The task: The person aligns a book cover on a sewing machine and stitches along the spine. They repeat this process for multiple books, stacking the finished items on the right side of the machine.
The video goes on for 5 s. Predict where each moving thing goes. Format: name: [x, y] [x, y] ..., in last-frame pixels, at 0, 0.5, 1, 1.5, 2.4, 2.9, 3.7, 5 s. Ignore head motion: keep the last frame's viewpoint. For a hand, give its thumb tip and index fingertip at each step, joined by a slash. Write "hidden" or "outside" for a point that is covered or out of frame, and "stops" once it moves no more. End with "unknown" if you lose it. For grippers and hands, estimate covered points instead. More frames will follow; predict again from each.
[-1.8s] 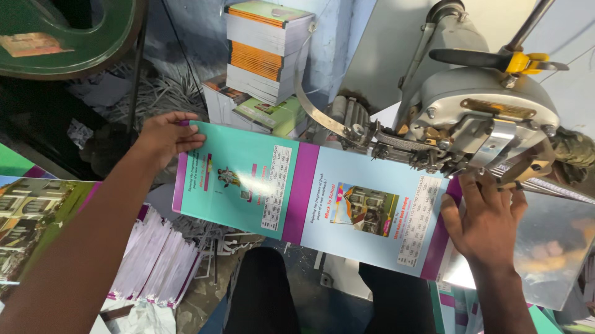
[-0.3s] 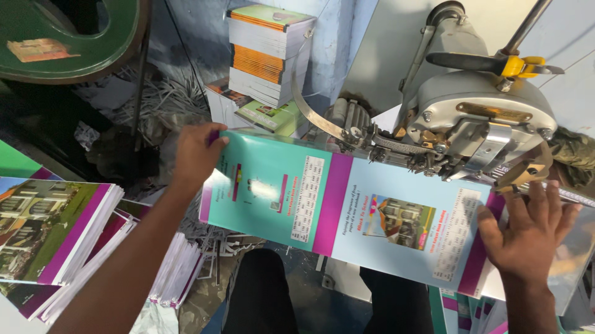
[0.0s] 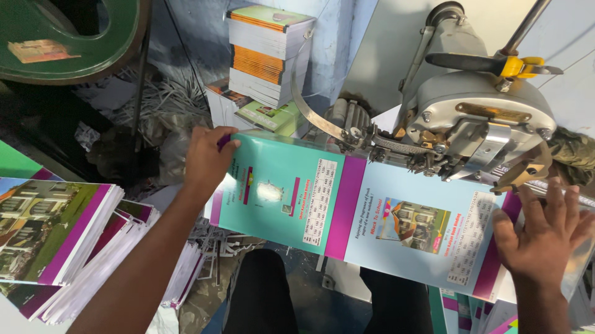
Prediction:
long teal and blue notebook with purple bands: [346, 208] [355, 211] [381, 216] [393, 219] [407, 221] [431, 228] [463, 236] [522, 249]
left hand: [236, 143]/[234, 131] [245, 145]/[242, 132] [266, 150]/[264, 136] [278, 152]/[274, 138] [285, 164]/[281, 153] [303, 176]/[304, 163] [331, 183]/[334, 170] [374, 193]/[382, 179]
right hand: [497, 214]/[523, 189] [509, 218]/[532, 188] [455, 206]/[472, 173] [456, 208]/[475, 172] [450, 197]/[477, 173] [459, 201]/[475, 176] [495, 213]/[514, 201] [469, 207]/[491, 183]

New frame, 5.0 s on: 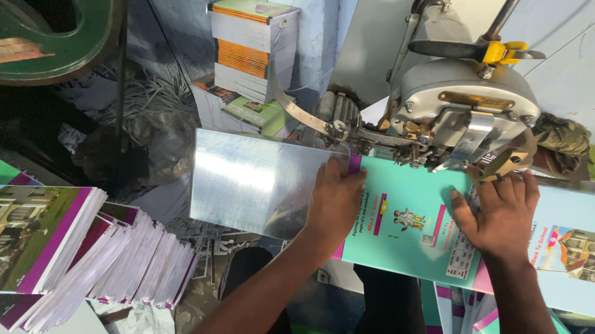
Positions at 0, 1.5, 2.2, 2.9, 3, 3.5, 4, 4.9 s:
long teal and blue notebook with purple bands: [504, 237] [572, 242] [582, 250] outside outside outside outside outside
left hand: [358, 186]/[366, 171] [398, 206]/[409, 185] [398, 210]/[412, 186] [444, 232]/[455, 214] [460, 242]/[473, 223] [529, 285]/[566, 252] [519, 280]/[556, 248] [525, 287]/[559, 254]
right hand: [454, 197]/[475, 171] [459, 202]/[477, 171] [474, 213]/[481, 182] [582, 236]/[589, 182] outside outside outside outside

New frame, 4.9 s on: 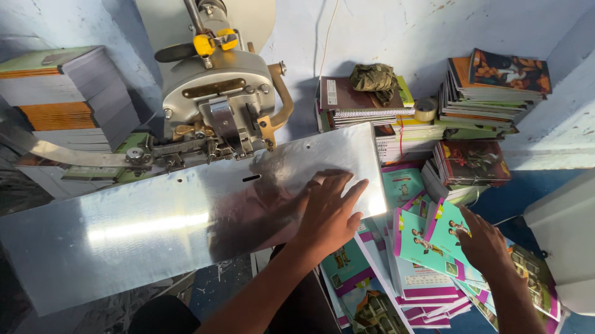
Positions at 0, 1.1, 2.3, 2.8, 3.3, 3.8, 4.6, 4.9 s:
long teal and blue notebook with purple bands: [483, 255] [415, 255] hidden hidden hidden hidden hidden hidden
left hand: [359, 216]/[364, 181] [215, 213]/[206, 188] outside outside outside outside outside outside
right hand: [458, 230]/[463, 206] [248, 196]/[237, 173] [65, 231]/[47, 194] [67, 233]/[49, 197] [59, 239]/[40, 203] outside outside outside/[3, 306]

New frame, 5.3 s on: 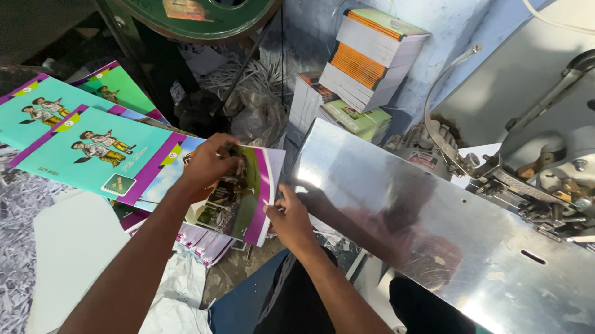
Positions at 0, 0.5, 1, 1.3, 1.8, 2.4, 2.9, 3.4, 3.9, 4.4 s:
long teal and blue notebook with purple bands: [153, 170] [154, 170] [152, 167] [168, 172] [222, 178] [258, 182] [262, 179] [261, 175] [255, 161] [253, 157]
left hand: [241, 162]/[239, 145] [227, 158]/[218, 147] [219, 149]/[212, 139] [227, 149]/[228, 131] [226, 149]/[214, 132] [196, 128]/[168, 134] [159, 148]/[149, 151] [118, 179]/[123, 169] [101, 158]/[101, 145] [106, 147]/[98, 138]
right hand: [265, 208]/[280, 183] [254, 213]/[256, 206] [252, 205]/[248, 205] [273, 213]/[266, 211] [348, 215]/[338, 217] [390, 222]/[382, 220] [393, 220]/[386, 218] [394, 214]/[388, 213] [398, 209]/[386, 212] [397, 237]/[399, 207]

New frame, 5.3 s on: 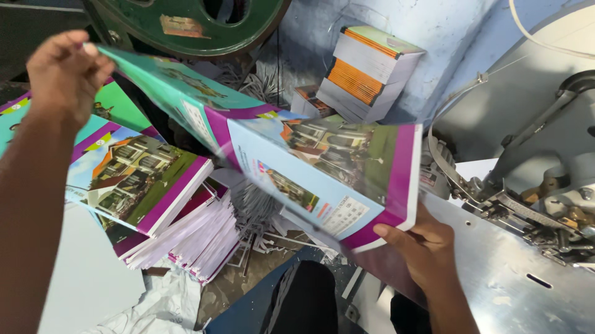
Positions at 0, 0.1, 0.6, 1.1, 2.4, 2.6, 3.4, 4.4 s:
long teal and blue notebook with purple bands: [223, 137] [222, 136] [265, 140] [263, 120] [314, 188] [327, 194] [362, 216] [387, 230]
left hand: [90, 52]/[85, 39] [95, 34]/[91, 24] [168, 42]/[166, 36] [161, 15]/[159, 9] [239, 104]/[238, 99] [248, 109]/[248, 103] [281, 125]/[279, 120] [301, 135]/[298, 130]
right hand: [383, 231]/[382, 212] [378, 227]/[375, 214] [407, 208]/[401, 196] [406, 191]/[397, 178] [457, 231]/[476, 255] [475, 237]/[493, 262] [522, 273]/[544, 299] [562, 291]/[592, 269]

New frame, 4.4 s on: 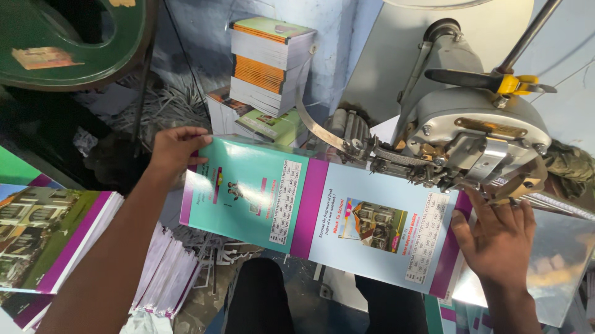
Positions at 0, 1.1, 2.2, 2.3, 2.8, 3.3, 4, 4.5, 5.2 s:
long teal and blue notebook with purple bands: [308, 209] [340, 217] [367, 223] [372, 224] [390, 227] [399, 230] [431, 239] [452, 244] [469, 247]
left hand: [209, 140]/[207, 135] [235, 149]/[229, 139] [259, 153]/[252, 142] [264, 154]/[256, 143] [281, 157]/[273, 146] [288, 159]/[280, 146] [310, 187]/[306, 167] [329, 192]/[325, 172] [342, 194]/[339, 173]
right hand: [454, 217]/[471, 191] [497, 230]/[517, 209] [529, 232]/[546, 209] [539, 233]/[554, 212] [488, 223]/[496, 193] [495, 220]/[504, 200] [536, 226]/[538, 199] [562, 233]/[565, 209] [543, 226]/[565, 200]

